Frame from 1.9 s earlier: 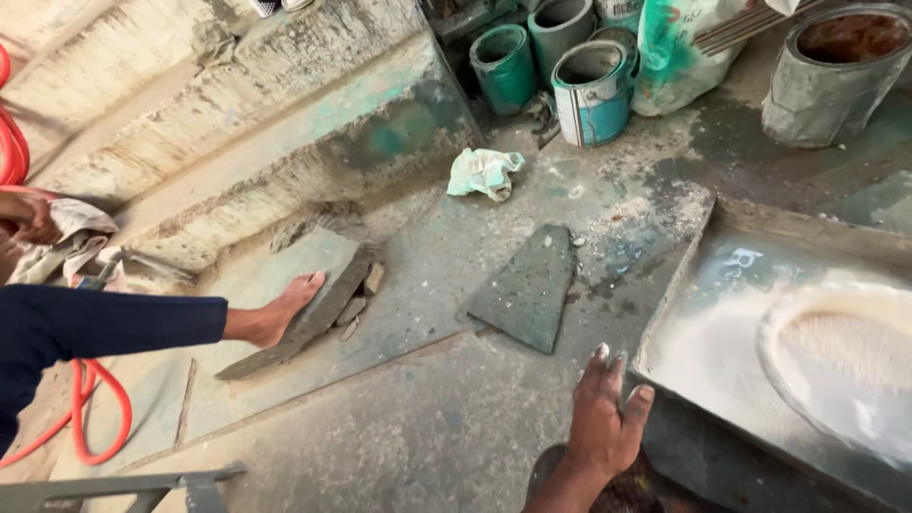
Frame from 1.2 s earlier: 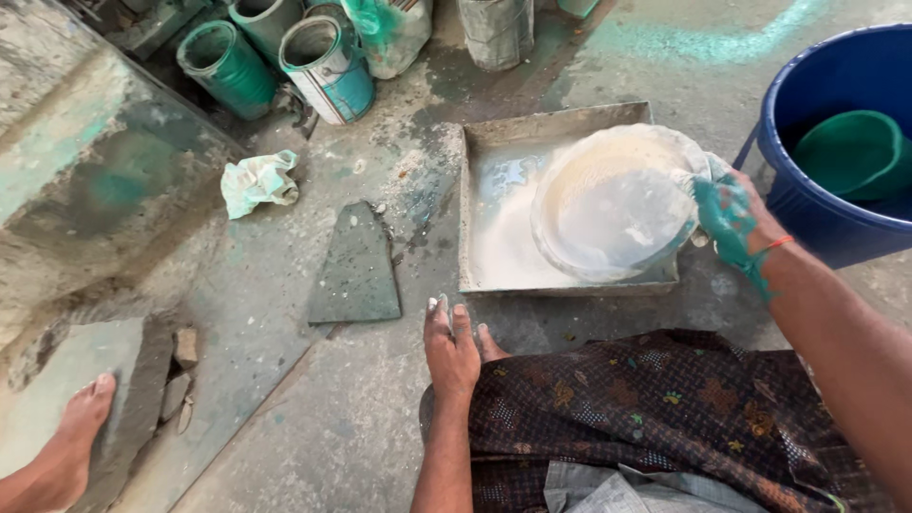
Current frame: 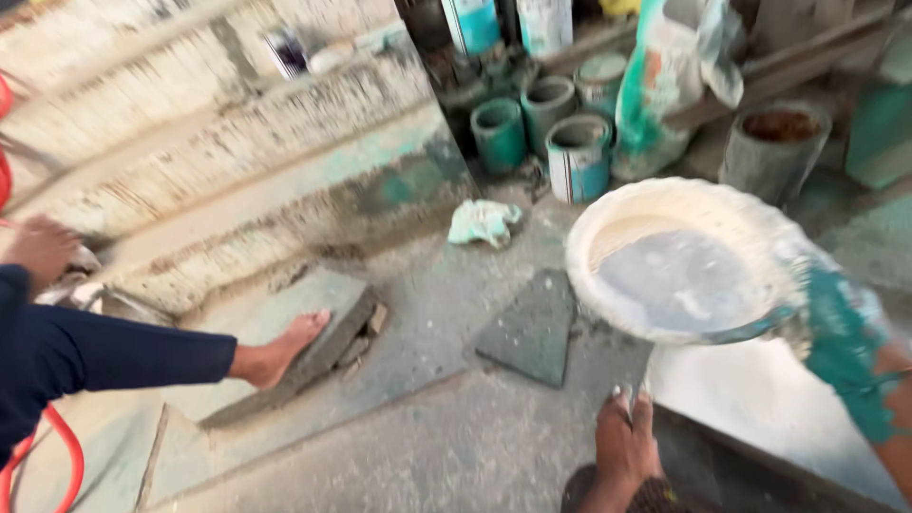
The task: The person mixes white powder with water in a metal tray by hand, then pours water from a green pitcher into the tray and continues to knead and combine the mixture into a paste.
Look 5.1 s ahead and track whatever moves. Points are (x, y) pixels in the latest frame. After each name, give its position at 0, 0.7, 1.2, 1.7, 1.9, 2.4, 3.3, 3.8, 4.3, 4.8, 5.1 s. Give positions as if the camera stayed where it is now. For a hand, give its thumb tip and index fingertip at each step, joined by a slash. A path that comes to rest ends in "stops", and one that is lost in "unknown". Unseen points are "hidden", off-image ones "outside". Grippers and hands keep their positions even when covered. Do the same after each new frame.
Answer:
round white plastic sieve: (687, 262) (554, 233) (490, 255) (405, 215) hidden hidden hidden hidden hidden hidden hidden
left hand: (642, 396)/(626, 392) (640, 397)/(624, 391) (637, 395)/(622, 387) (645, 385)/(620, 378) (665, 372)/(642, 366) (651, 383)/(645, 371) (661, 394)/(646, 381) (658, 393)/(646, 372) stops
right hand: (781, 260)/(763, 255) (633, 205)/(622, 198) (569, 248)/(551, 227) (774, 384)/(752, 379) (729, 424)/(702, 429) (719, 426)/(699, 404) (813, 328)/(812, 309) (788, 366)/(790, 355) (791, 393)/(782, 388) (771, 399)/(761, 386) (773, 379)/(778, 372)

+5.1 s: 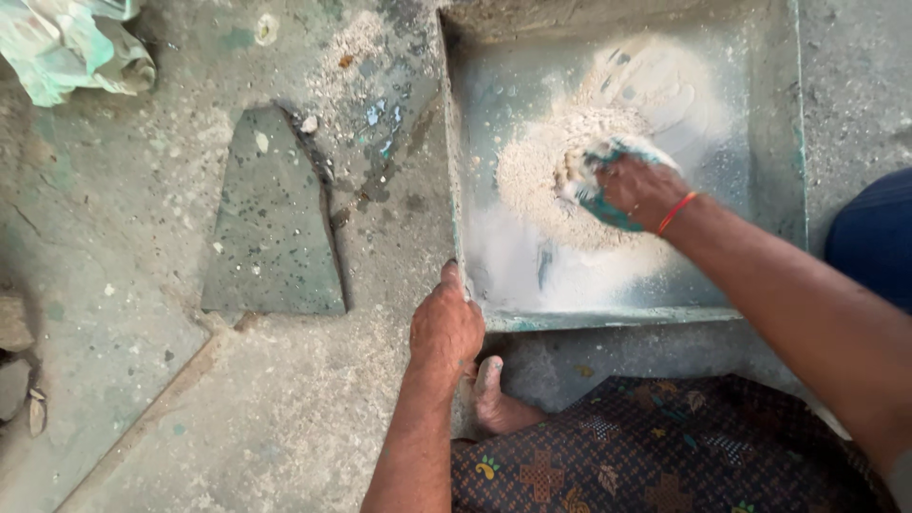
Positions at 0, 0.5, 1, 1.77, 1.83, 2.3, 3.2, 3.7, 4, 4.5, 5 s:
left hand: (467, 301)/(449, 264) (467, 303)/(450, 267) (466, 303)/(447, 266) (466, 302)/(445, 268) (466, 301)/(446, 267) (467, 298)/(448, 265) (468, 300)/(448, 267) (465, 298)/(449, 269) (463, 298)/(448, 267) (466, 296)/(447, 265) (474, 281)/(422, 244)
right hand: (596, 187)/(599, 170) (589, 201)/(585, 188) (651, 133)/(656, 132) (523, 206)/(527, 200) (529, 191)/(533, 188) (631, 138)/(634, 143) (634, 98)/(637, 96) (633, 167)/(648, 174) (617, 204)/(616, 200) (659, 173)/(656, 157) (683, 152)/(668, 146)

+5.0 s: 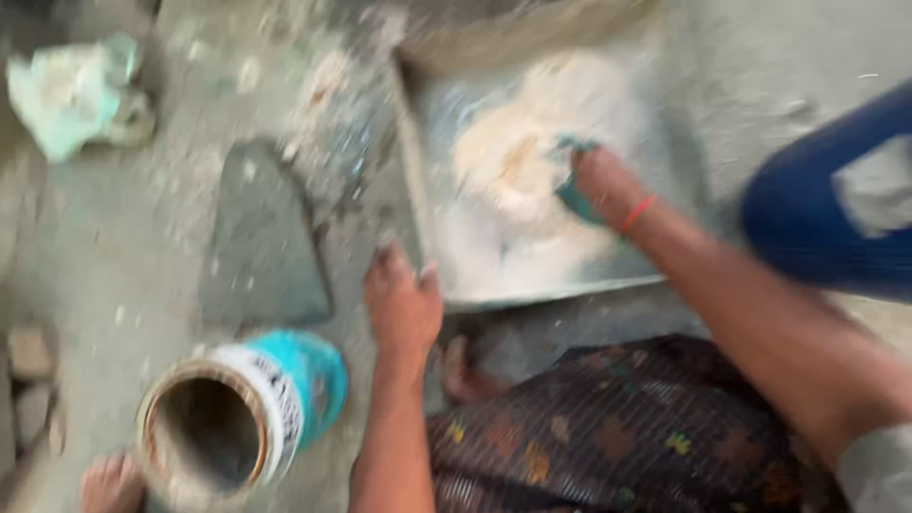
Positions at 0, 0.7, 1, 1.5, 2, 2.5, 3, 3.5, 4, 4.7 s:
green plastic pitcher: hidden outside outside outside outside (614, 188) (509, 192) (505, 184) stops
left hand: (434, 268)/(388, 240) outside outside outside outside (587, 115)/(582, 95) (495, 145)/(495, 147) (490, 138)/(492, 137) (488, 134)/(490, 134) (487, 131)/(488, 132)
right hand: (592, 143)/(580, 139) (606, 284)/(567, 286) (598, 289)/(566, 283) (571, 288)/(553, 273) (619, 289)/(607, 280) (640, 308)/(631, 273) (668, 304)/(637, 276) (669, 310)/(634, 279) (661, 311)/(636, 292) (661, 311)/(631, 288)

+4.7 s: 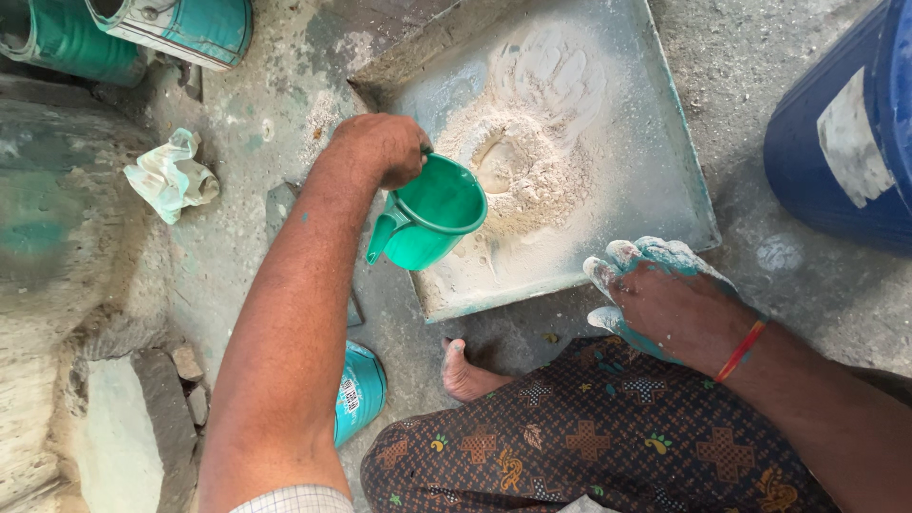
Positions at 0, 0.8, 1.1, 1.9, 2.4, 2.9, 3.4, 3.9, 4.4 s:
green plastic pitcher: (433, 208) (433, 209) (435, 209) (432, 193) (391, 203) (906, 53) outside outside hidden
left hand: (410, 162)/(421, 158) (414, 162)/(422, 156) (414, 161)/(420, 158) (412, 149)/(421, 138) (346, 171)/(349, 148) outside outside outside (437, 284)/(418, 262)
right hand: (639, 307)/(608, 283) (639, 311)/(606, 283) (611, 316)/(589, 268) (662, 282)/(639, 264) (621, 302)/(591, 272) (599, 312)/(590, 288) (594, 309)/(589, 300) (615, 291)/(600, 278) (639, 238)/(638, 223)

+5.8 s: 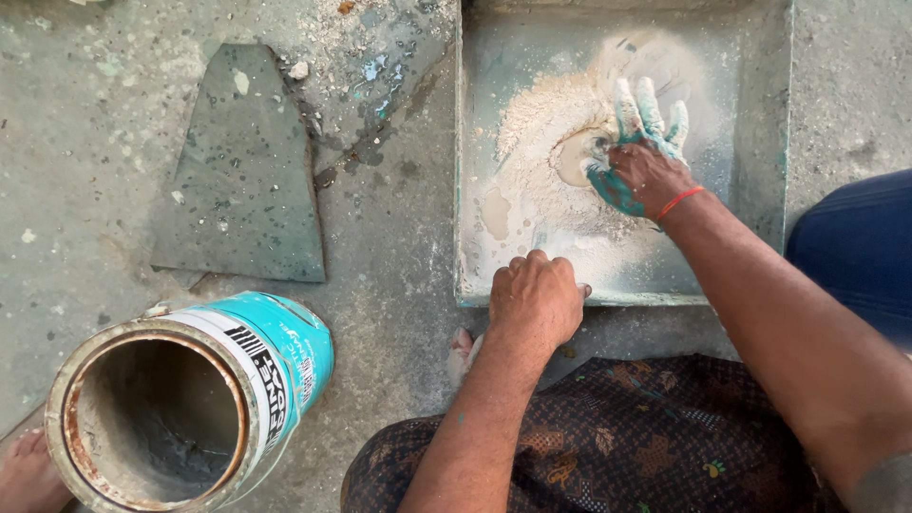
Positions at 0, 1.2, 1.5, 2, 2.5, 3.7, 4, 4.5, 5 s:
left hand: (585, 292)/(556, 285) (583, 295)/(555, 290) (582, 295)/(556, 290) (584, 296)/(557, 291) (584, 296)/(557, 293) (563, 299)/(557, 293) (581, 296)/(560, 293) (566, 297)/(553, 292) (566, 299)/(555, 296)
right hand: (609, 182)/(610, 160) (607, 201)/(606, 179) (614, 182)/(621, 168) (615, 182)/(621, 164) (625, 165)/(620, 156) (600, 161)/(596, 152) (625, 146)/(634, 144) (608, 170)/(619, 151) (613, 166)/(616, 162)

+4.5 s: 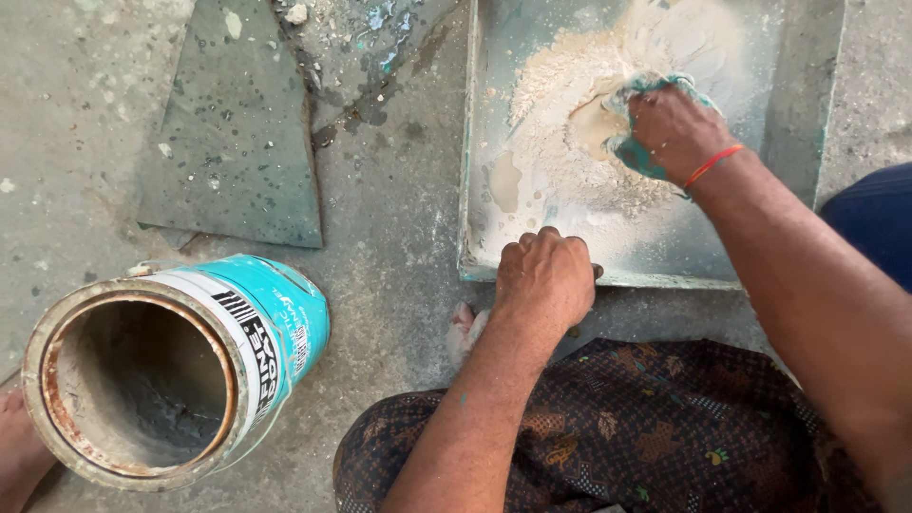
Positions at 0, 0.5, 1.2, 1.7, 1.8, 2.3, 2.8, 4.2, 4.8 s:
left hand: (576, 275)/(563, 269) (576, 278)/(564, 273) (597, 274)/(570, 270) (573, 279)/(561, 275) (574, 273)/(561, 269) (592, 278)/(565, 271) (585, 274)/(564, 268) (594, 276)/(565, 267) (567, 283)/(558, 273)
right hand: (627, 142)/(641, 122) (633, 138)/(636, 135) (650, 107)/(653, 74) (624, 127)/(627, 132) (621, 137)/(620, 124) (706, 110)/(706, 94) (715, 81)/(714, 89) (658, 204)/(676, 188) (587, 202)/(583, 190)

